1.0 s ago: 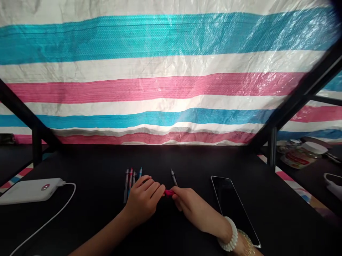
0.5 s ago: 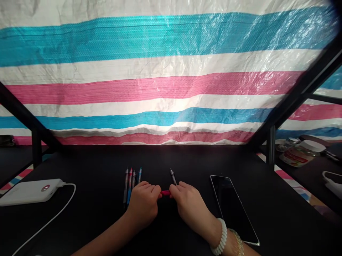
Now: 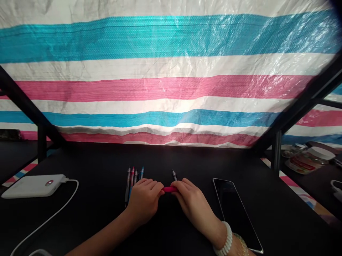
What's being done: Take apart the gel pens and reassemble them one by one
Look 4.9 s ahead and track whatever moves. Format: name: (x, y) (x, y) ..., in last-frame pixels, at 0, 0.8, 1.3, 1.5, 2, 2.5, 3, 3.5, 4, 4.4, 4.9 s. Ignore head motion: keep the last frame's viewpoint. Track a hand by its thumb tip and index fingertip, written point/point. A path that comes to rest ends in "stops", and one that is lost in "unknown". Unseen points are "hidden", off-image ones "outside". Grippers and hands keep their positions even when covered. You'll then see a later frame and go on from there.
pink gel pen: (164, 189) (163, 189) (166, 186) (163, 186) (163, 184) (161, 179) (160, 181) (161, 181) (160, 181) (158, 180) (158, 176)
left hand: (160, 187)/(162, 193) (160, 186)/(164, 190) (164, 187)/(167, 181) (163, 186)/(164, 178) (159, 185)/(162, 186) (158, 182)/(156, 180) (159, 183)/(155, 182) (158, 182)/(154, 180) (157, 179)/(154, 178) (155, 175)/(151, 173) (148, 169)/(148, 167)
right hand: (174, 190)/(171, 191) (175, 186)/(173, 196) (177, 179)/(179, 192) (175, 184)/(177, 186) (179, 177)/(181, 187) (184, 174)/(179, 184) (180, 178)/(182, 184) (180, 176)/(182, 191) (176, 182)/(178, 196) (174, 191)/(177, 192) (178, 183)/(175, 184)

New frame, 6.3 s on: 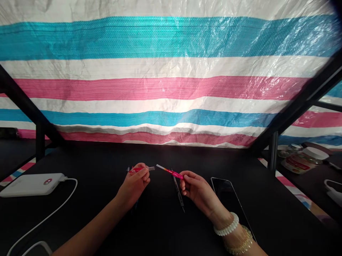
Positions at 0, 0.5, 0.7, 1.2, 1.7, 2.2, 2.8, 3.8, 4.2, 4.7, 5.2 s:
pink gel pen: (165, 170) (159, 172) (159, 173) (158, 176) (160, 177) (160, 177) (160, 177) (159, 178) stops
left hand: (148, 168)/(145, 167) (150, 170)/(147, 170) (152, 173)/(148, 173) (154, 175)/(150, 175) (157, 178)/(153, 177) (157, 180)/(153, 178) (157, 178)/(152, 176) (157, 179)/(153, 176) (158, 182)/(153, 177) (156, 179)/(152, 175) (155, 179)/(152, 178)
right hand: (183, 176)/(181, 177) (184, 175)/(181, 176) (186, 171)/(183, 173) (179, 179)/(181, 178) (183, 177)/(183, 175) (184, 177)/(183, 176) (186, 179)/(182, 181) (176, 183)/(174, 174) (181, 182)/(178, 191) (178, 181)/(177, 182) (177, 186)/(180, 198)

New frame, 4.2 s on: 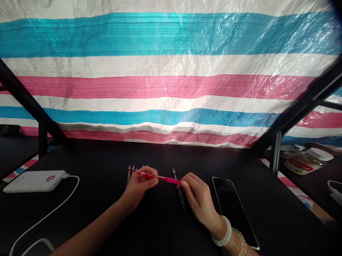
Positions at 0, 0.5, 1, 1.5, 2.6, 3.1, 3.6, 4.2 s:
pink gel pen: (161, 178) (160, 176) (159, 178) (158, 178) (158, 182) (158, 181) (155, 185) (154, 188)
left hand: (159, 181)/(155, 176) (158, 177)/(153, 174) (157, 177)/(153, 176) (156, 178)/(153, 176) (156, 181)/(153, 181) (157, 176)/(156, 166) (155, 173)/(150, 157) (155, 173)/(152, 160)
right hand: (182, 181)/(179, 190) (179, 180)/(178, 181) (178, 185)/(181, 197) (175, 184)/(177, 197) (172, 185)/(181, 203) (168, 194)/(173, 210) (171, 189)/(175, 201) (173, 187)/(175, 200)

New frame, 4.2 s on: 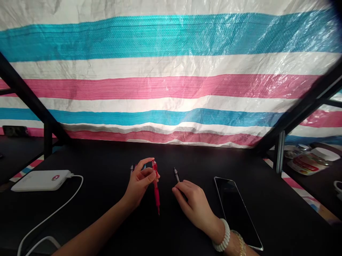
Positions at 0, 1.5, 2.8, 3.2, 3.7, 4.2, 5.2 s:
pink gel pen: (157, 188) (157, 189) (148, 180) (145, 189) hidden hidden (148, 170)
black gel pen with grey grip: (178, 180) (178, 180) (178, 180) (178, 180) (177, 181) (170, 187) (166, 190)
left hand: (157, 172)/(154, 160) (156, 171)/(154, 162) (152, 167)/(152, 156) (151, 173)/(155, 160) (163, 186)/(173, 177) (167, 187)/(168, 186) (158, 192)/(160, 199)
right hand: (175, 187)/(178, 199) (176, 186)/(178, 197) (176, 186)/(178, 197) (178, 185)/(184, 185) (181, 186)/(181, 188) (174, 188)/(173, 191) (177, 190)/(177, 196)

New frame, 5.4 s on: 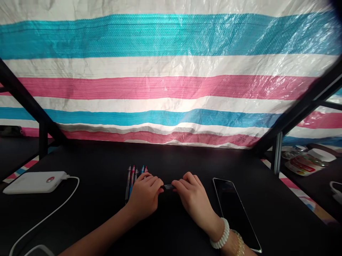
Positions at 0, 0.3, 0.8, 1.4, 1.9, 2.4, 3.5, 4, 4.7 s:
black gel pen with grey grip: (165, 187) (167, 184) (165, 183) (166, 184) (165, 184) (164, 183) (162, 179) (160, 175) (159, 175)
left hand: (159, 186)/(163, 190) (163, 184)/(165, 183) (163, 185)/(166, 181) (163, 185)/(166, 180) (163, 185)/(166, 179) (158, 186)/(163, 185) (156, 173)/(151, 166) (150, 166)/(147, 164) (147, 165)/(146, 159)
right hand: (175, 186)/(172, 189) (179, 177)/(179, 194) (175, 183)/(175, 181) (177, 178)/(180, 188) (176, 180)/(179, 185) (181, 173)/(182, 185) (173, 186)/(174, 190) (175, 185)/(175, 189) (176, 187)/(176, 191)

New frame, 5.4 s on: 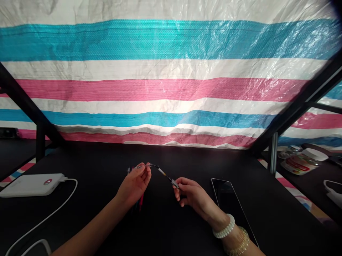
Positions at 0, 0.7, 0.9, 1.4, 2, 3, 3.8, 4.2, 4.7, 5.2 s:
black gel pen with grey grip: (163, 174) (171, 175) (171, 175) (175, 171) (178, 179) (163, 181) (162, 182) (162, 182) (161, 182) (163, 183)
left hand: (144, 168)/(142, 165) (145, 168)/(144, 166) (145, 167)/(143, 167) (153, 174)/(150, 173) (156, 179)/(156, 178) (158, 183)/(160, 181) (157, 182)/(161, 181) (157, 182)/(161, 181) (156, 181)/(160, 181) (158, 183)/(163, 183)
right hand: (177, 185)/(175, 187) (178, 183)/(176, 185) (178, 184)/(177, 185) (184, 180)/(182, 180) (192, 174)/(190, 172) (182, 180)/(181, 179) (178, 183)/(175, 175) (178, 182)/(177, 179) (179, 183)/(178, 185) (179, 182)/(178, 188)

